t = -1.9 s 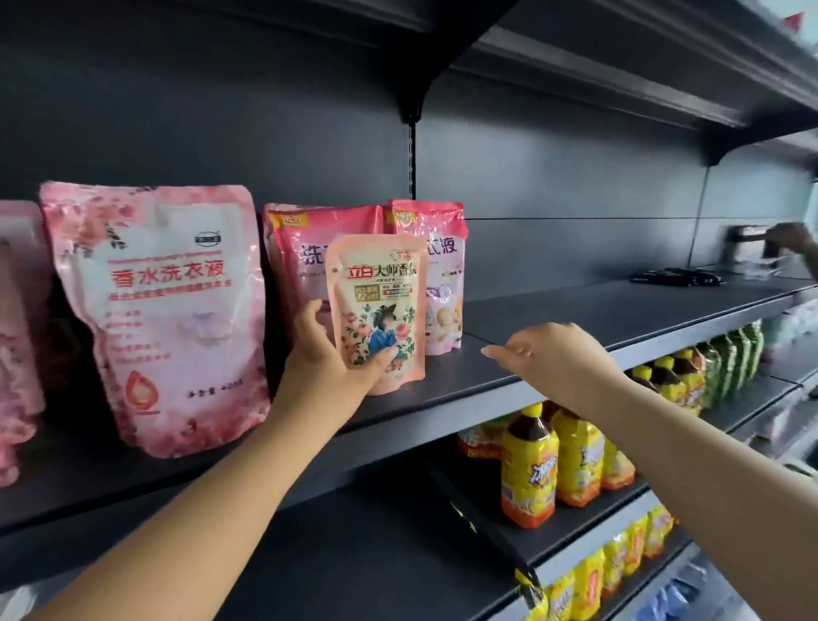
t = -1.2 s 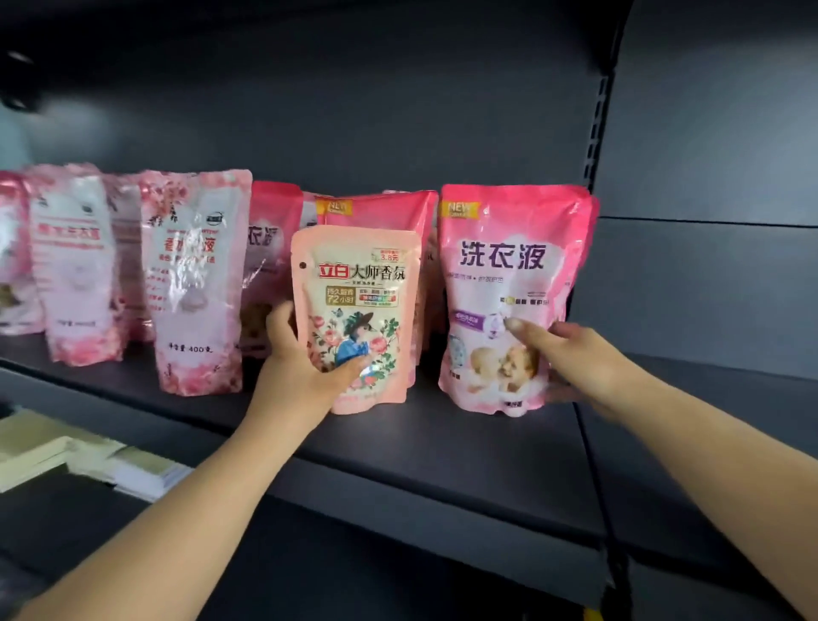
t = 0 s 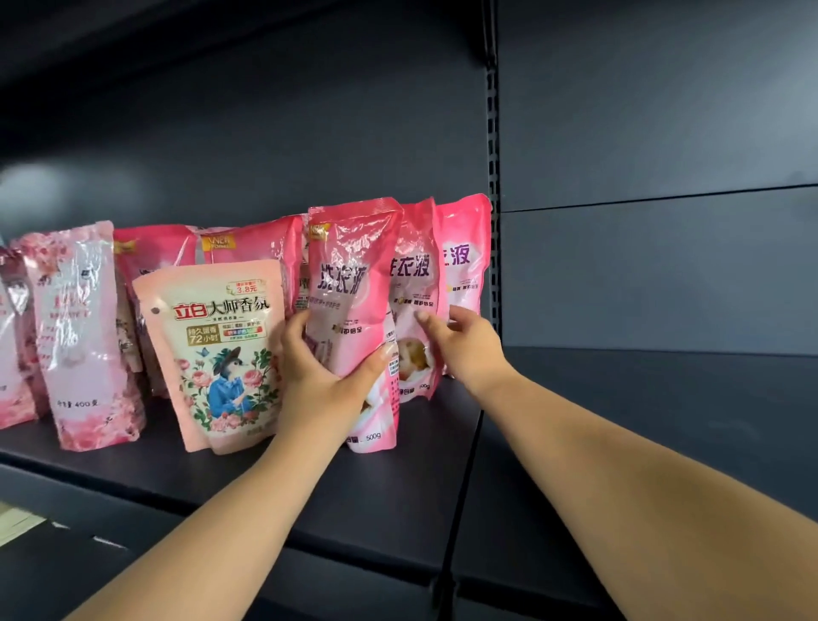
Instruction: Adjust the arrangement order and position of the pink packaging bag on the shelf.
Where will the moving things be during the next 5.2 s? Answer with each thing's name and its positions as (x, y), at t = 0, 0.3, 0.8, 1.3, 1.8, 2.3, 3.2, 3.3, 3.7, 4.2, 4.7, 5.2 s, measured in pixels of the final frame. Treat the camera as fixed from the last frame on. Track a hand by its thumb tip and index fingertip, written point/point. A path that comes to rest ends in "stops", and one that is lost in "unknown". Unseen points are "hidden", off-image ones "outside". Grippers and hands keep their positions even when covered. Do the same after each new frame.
bright pink detergent pouch: (351, 323) (345, 322) (338, 320) (342, 321) (353, 322) (356, 318) (355, 318) (357, 319) (358, 319) (352, 323) (337, 336) (335, 334)
bright pink detergent pouch: (412, 300) (416, 305) (437, 313) (430, 308) (412, 299) (418, 299) (418, 299) (418, 299) (418, 299) (424, 301) (429, 300) (431, 302)
bright pink detergent pouch: (463, 275) (463, 275) (463, 275) (463, 275) (463, 275) (464, 282) (465, 278) (466, 277) (470, 276) (440, 286) stops
left hand: (388, 347)/(315, 301) (380, 349)/(311, 303) (377, 345)/(311, 303) (381, 347)/(313, 304) (389, 335)/(321, 298) (390, 337)/(322, 299) (394, 340)/(327, 299) (395, 339)/(326, 298) (386, 337)/(315, 296) (382, 350)/(307, 305) (386, 372)/(294, 321) (370, 368)/(277, 321)
right hand: (413, 308)/(417, 326) (425, 314)/(425, 331) (468, 309)/(481, 310) (437, 308)/(435, 305) (411, 278)/(398, 297) (460, 281)/(439, 299) (461, 288)/(465, 302) (462, 314)/(464, 319) (465, 280)/(475, 293) (419, 353)/(432, 316) (428, 365)/(443, 303) (432, 364)/(443, 317)

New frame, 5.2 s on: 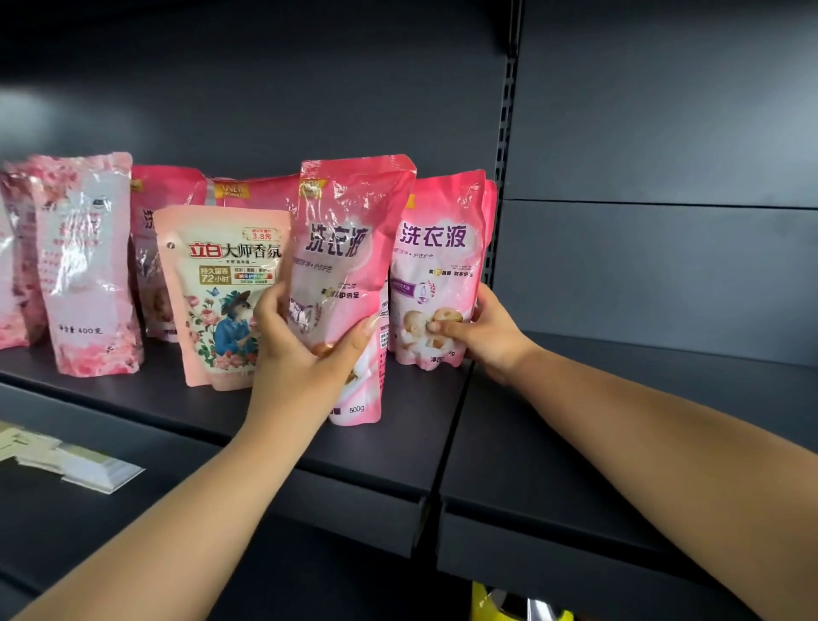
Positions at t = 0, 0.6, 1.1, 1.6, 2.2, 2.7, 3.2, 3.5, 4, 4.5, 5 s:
bright pink detergent pouch: (344, 288) (342, 279) (342, 279) (342, 279) (342, 279) (342, 279) (342, 279) (342, 279) (345, 288) (328, 291) (322, 285)
bright pink detergent pouch: (436, 269) (523, 432) (514, 459) (515, 451) outside outside hidden (550, 342) (504, 249) (427, 270) (425, 267)
left hand: (379, 318)/(292, 269) (520, 488)/(514, 364) (500, 439)/(492, 397) (487, 429)/(491, 411) (444, 560)/(460, 490) outside outside/(479, 559) (536, 495)/(495, 306) (390, 354)/(292, 261) (370, 367)/(298, 348) (359, 362)/(292, 333)
right hand: (427, 330)/(440, 289) (551, 366)/(526, 388) (571, 443)/(575, 429) (577, 455)/(607, 479) (556, 619)/outside outside/(545, 610) (598, 542)/(512, 475) (592, 258)/(577, 268) (524, 212)/(521, 236) (433, 243)/(438, 269) (410, 290)/(413, 287)

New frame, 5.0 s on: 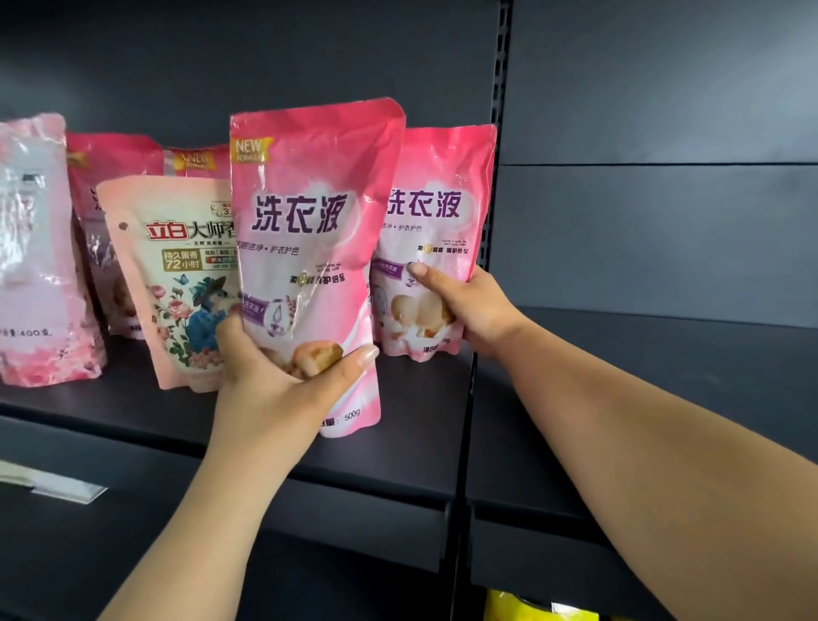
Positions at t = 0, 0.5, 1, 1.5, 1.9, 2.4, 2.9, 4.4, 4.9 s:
bright pink detergent pouch: (309, 266) (307, 269) (310, 269) (309, 268) (308, 268) (308, 268) (307, 269) (342, 275) (342, 276)
bright pink detergent pouch: (428, 241) (432, 244) (438, 246) (431, 239) (436, 249) (431, 245) (429, 244) (456, 247) (458, 247)
left hand: (359, 352)/(279, 323) (361, 360)/(269, 303) (380, 353)/(270, 298) (383, 348)/(268, 305) (357, 362)/(267, 308) (361, 365)/(273, 305) (376, 357)/(272, 307) (388, 370)/(308, 295) (378, 380)/(328, 302)
right hand: (408, 269)/(410, 265) (414, 312)/(413, 290) (414, 321)/(417, 283) (422, 323)/(428, 303) (415, 321)/(425, 313) (410, 365)/(405, 321) (415, 356)/(412, 322) (422, 294)/(421, 281) (427, 280)/(426, 276)

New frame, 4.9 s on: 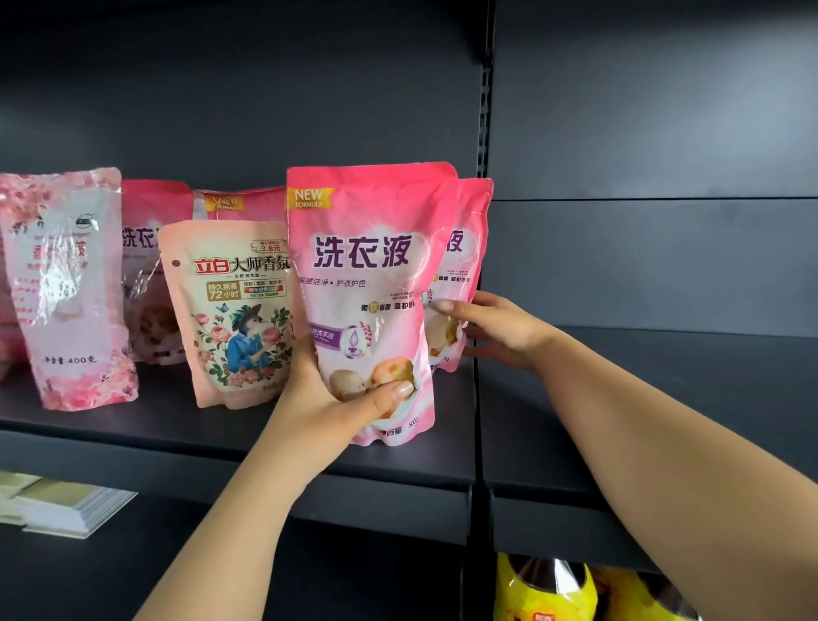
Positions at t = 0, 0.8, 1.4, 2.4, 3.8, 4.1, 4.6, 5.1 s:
small peach detergent pouch: (233, 312) (233, 312) (257, 313) (60, 313) outside hidden outside outside
bright pink detergent pouch: (367, 301) (397, 301) stops
bright pink detergent pouch: (455, 273) (410, 279) (365, 285) stops
small peach detergent pouch: hidden hidden hidden (291, 281) outside outside outside outside
left hand: (402, 388)/(354, 323) (335, 404)/(305, 341) (262, 343)/(245, 344) (76, 338)/(66, 318) outside unknown
right hand: (433, 303)/(430, 299) (388, 344)/(403, 316) (384, 376)/(416, 331) (263, 284)/(274, 299) outside outside outside outside

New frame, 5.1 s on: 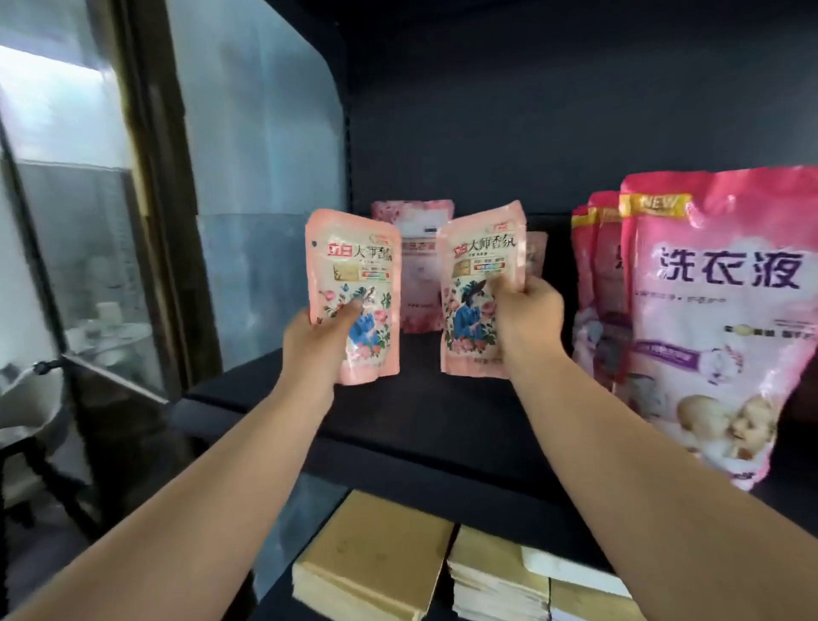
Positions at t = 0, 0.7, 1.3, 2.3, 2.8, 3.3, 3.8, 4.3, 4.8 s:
small peach detergent pouch: (354, 297) (380, 286) (457, 271) (498, 301) (486, 297) (486, 297) hidden hidden hidden
small peach detergent pouch: (482, 292) (486, 296) (514, 294) (535, 299) (535, 299) (535, 299) hidden hidden hidden
left hand: (359, 295)/(356, 293) (373, 286)/(372, 282) (452, 267)/(450, 267) (486, 337)/(473, 314) (548, 430)/(533, 430) unknown
right hand: (492, 268)/(486, 281) (486, 311)/(490, 303) (523, 304)/(523, 304) (542, 312)/(547, 320) (650, 471)/(678, 481) unknown

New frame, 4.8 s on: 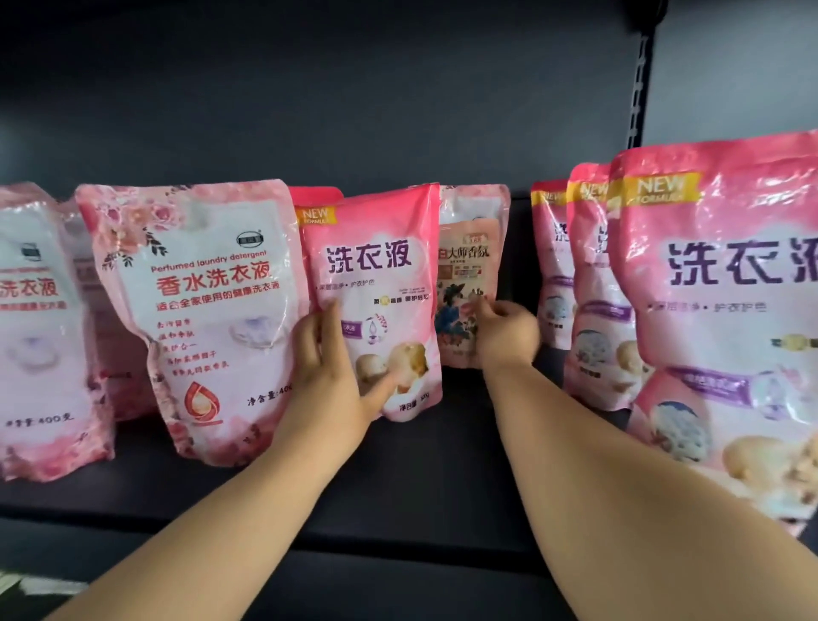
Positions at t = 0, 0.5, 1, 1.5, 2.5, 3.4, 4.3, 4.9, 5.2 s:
small peach detergent pouch: (465, 293) (483, 320) (378, 359) (302, 353) (295, 342) (297, 349) (246, 361) outside hidden
pale pink floral detergent pouch: (474, 205) (474, 205) (474, 205) (474, 205) (473, 266) (482, 283) (471, 332) hidden hidden
left hand: (400, 369)/(332, 282) (388, 357)/(344, 299) (368, 361)/(374, 365) (299, 347)/(301, 356) (297, 350)/(302, 352) (297, 346)/(296, 357) (255, 350)/(253, 364) outside unknown
right hand: (478, 296)/(472, 304) (512, 306)/(496, 295) (469, 317)/(431, 340) (400, 300)/(396, 311) (458, 287)/(484, 296) (468, 311)/(511, 299) (461, 347)/(488, 337) outside unknown

